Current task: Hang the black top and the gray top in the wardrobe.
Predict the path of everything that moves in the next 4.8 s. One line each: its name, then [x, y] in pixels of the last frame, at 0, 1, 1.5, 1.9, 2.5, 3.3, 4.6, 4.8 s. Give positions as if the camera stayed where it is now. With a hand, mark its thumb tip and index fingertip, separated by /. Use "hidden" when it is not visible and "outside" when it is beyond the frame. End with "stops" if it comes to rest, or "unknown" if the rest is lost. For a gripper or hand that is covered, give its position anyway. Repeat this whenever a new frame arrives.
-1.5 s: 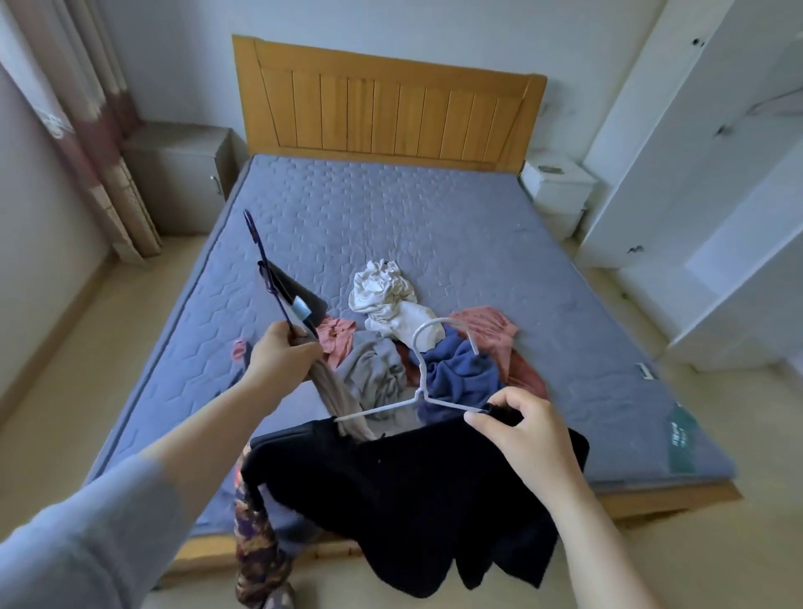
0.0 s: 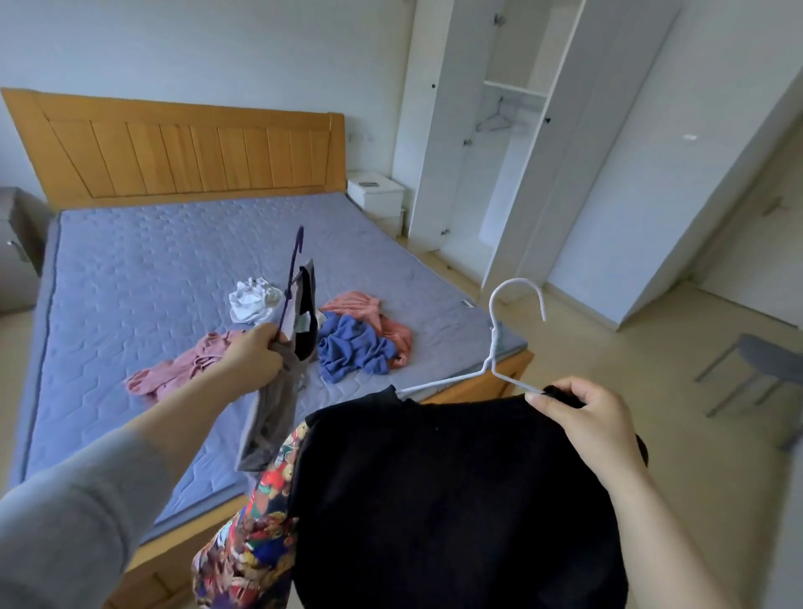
black top on white hanger: [458, 502] [706, 535] [690, 461] [693, 407] [703, 335] [698, 276] [639, 222] [627, 218]
gray top on purple hanger: [276, 396] [512, 482] [545, 399] [582, 353] [612, 305] [635, 260] [605, 223] [598, 222]
left hand: [271, 355]/[284, 346] [496, 390]/[503, 393] [561, 327]/[563, 330] [610, 298]/[607, 308] [622, 262]/[623, 270] [647, 234]/[648, 237] [601, 200]/[601, 206] [589, 199]/[590, 204]
right hand: [527, 394]/[541, 402] [741, 447]/[754, 476] [740, 384]/[759, 407] [741, 344]/[756, 367] [721, 289]/[735, 308] [718, 243]/[730, 256] [640, 202]/[650, 206] [622, 199]/[633, 202]

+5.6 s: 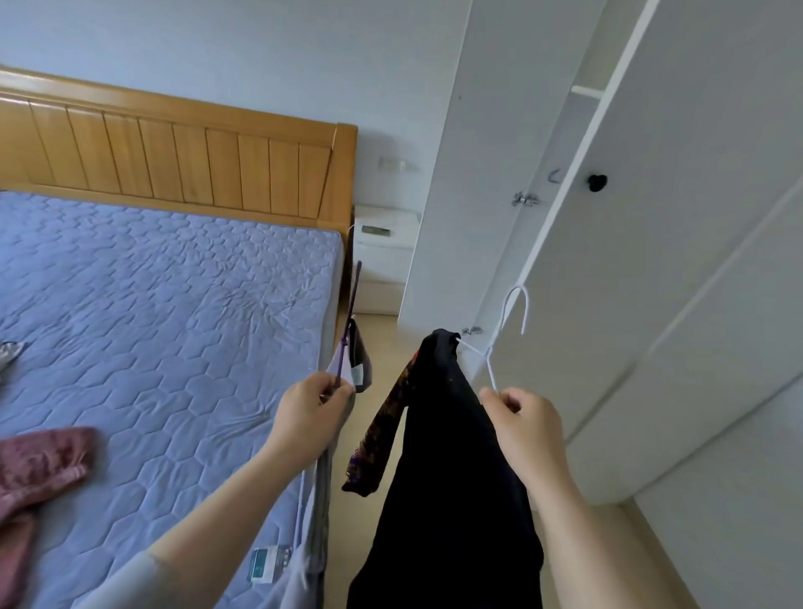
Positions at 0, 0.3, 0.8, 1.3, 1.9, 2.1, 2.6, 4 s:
black top on white hanger: [452, 490] [415, 409] [426, 310] [433, 260] [460, 243] [474, 239] [504, 226] [591, 236]
gray top on purple hanger: [320, 490] [317, 416] [346, 317] [364, 252] [411, 213] [427, 204] [464, 170] [566, 163]
left hand: [348, 382]/[351, 399] [332, 328]/[336, 339] [348, 257]/[352, 266] [377, 216]/[376, 226] [429, 197]/[430, 202] [447, 194]/[447, 199] [489, 186]/[487, 192] [606, 176]/[605, 183]
right hand: [486, 391]/[515, 420] [448, 328]/[470, 347] [439, 254]/[456, 264] [453, 221]/[462, 226] [487, 217]/[491, 219] [502, 215]/[506, 218] [535, 206]/[533, 210] [634, 211]/[625, 225]

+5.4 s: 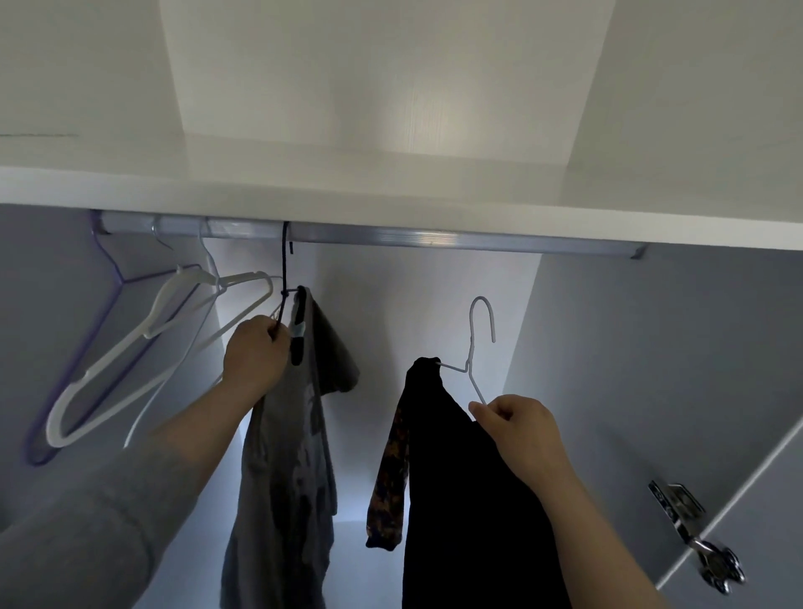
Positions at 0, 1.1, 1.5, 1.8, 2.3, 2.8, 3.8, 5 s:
black top on white hanger: [474, 509] [499, 522] [459, 525] [402, 520] [358, 453] [370, 440] [384, 440] [360, 417]
gray top on purple hanger: [286, 458] [292, 395] stops
left hand: [280, 327]/[279, 341] [399, 409]/[392, 417] [414, 401]/[389, 427] [374, 402]/[372, 434] [344, 339]/[365, 344] [356, 305]/[378, 307] [371, 328]/[381, 339] [538, 457]/[548, 423]
right hand: [477, 398]/[488, 429] [515, 391]/[527, 407] [491, 393]/[502, 399] [480, 389]/[484, 375] [474, 397]/[475, 386] [489, 401]/[490, 392] [497, 408]/[498, 398] [688, 541]/[692, 517]

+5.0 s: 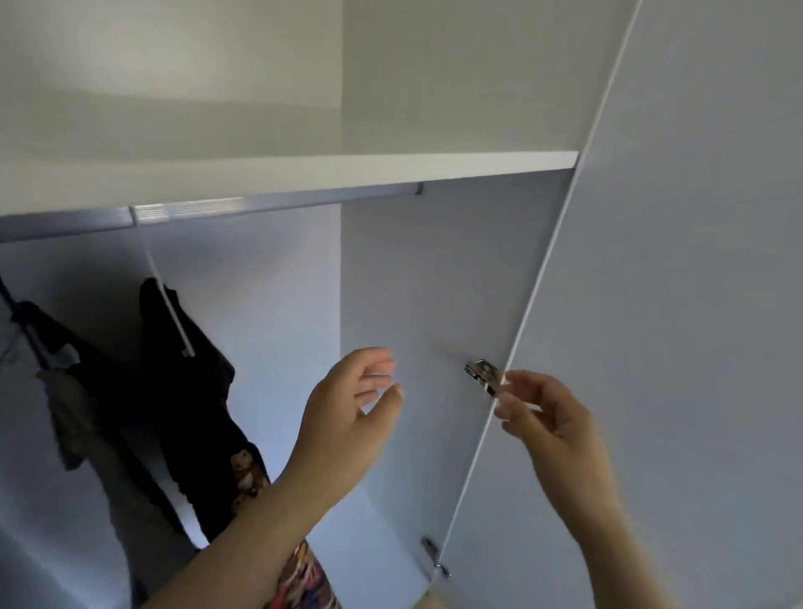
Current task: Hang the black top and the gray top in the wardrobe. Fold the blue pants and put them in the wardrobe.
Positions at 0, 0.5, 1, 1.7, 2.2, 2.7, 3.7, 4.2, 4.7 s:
left hand: [396, 388]/[396, 356] outside unknown
right hand: [503, 397]/[502, 381] outside unknown

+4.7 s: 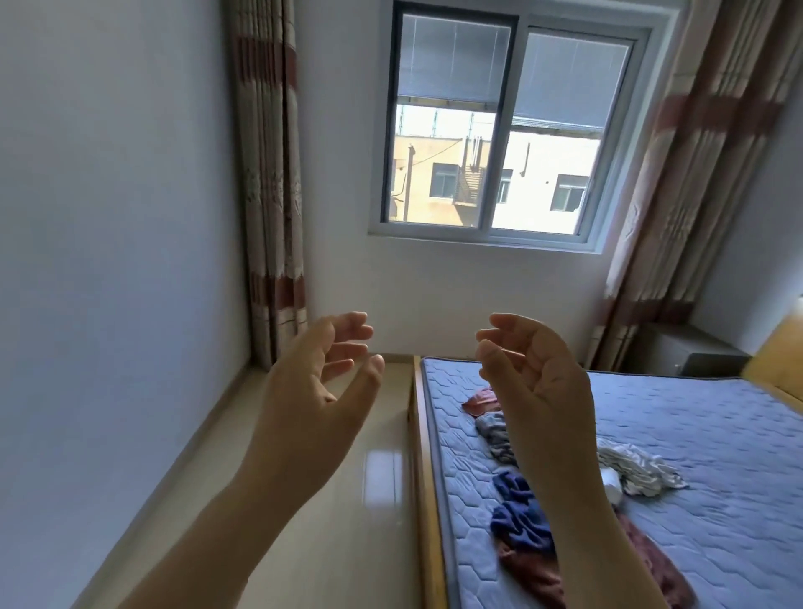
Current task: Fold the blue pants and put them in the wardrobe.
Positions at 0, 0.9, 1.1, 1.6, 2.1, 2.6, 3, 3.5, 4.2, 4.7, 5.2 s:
blue pants: [521, 512] [521, 512] [521, 512] [521, 512] [521, 512] [521, 512] [521, 512] [521, 512] [521, 512] [544, 511] [550, 441]
left hand: [375, 359]/[373, 321] [451, 314]/[453, 303] [451, 309]/[454, 297] [490, 326]/[493, 317] [509, 344]/[515, 340] [521, 357]/[528, 357] [518, 373]/[524, 375] [512, 410]/[518, 413] [504, 433]/[507, 437] [503, 441]/[507, 445] [519, 429]/[530, 430]
right hand: [485, 344]/[493, 322] [501, 325]/[506, 318] [491, 324]/[495, 318] [519, 339]/[521, 335] [539, 368]/[543, 364] [527, 386]/[531, 383] [530, 412]/[534, 409] [517, 449]/[522, 454] [500, 474]/[512, 486] [507, 486]/[502, 484] [545, 431]/[543, 425]

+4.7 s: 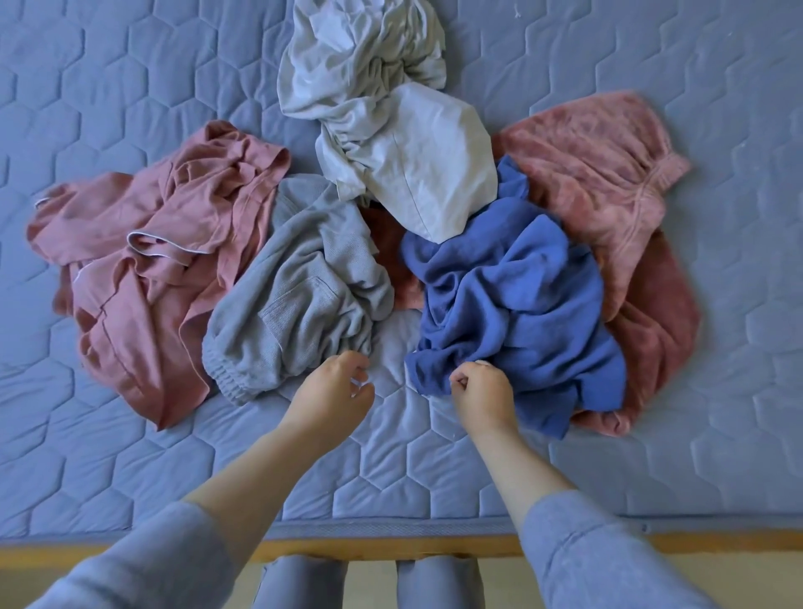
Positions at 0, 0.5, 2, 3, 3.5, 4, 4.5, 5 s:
left hand: [367, 380]/[369, 362] [427, 385]/[394, 320] unknown
right hand: [465, 381]/[459, 389] [496, 315]/[493, 323] unknown

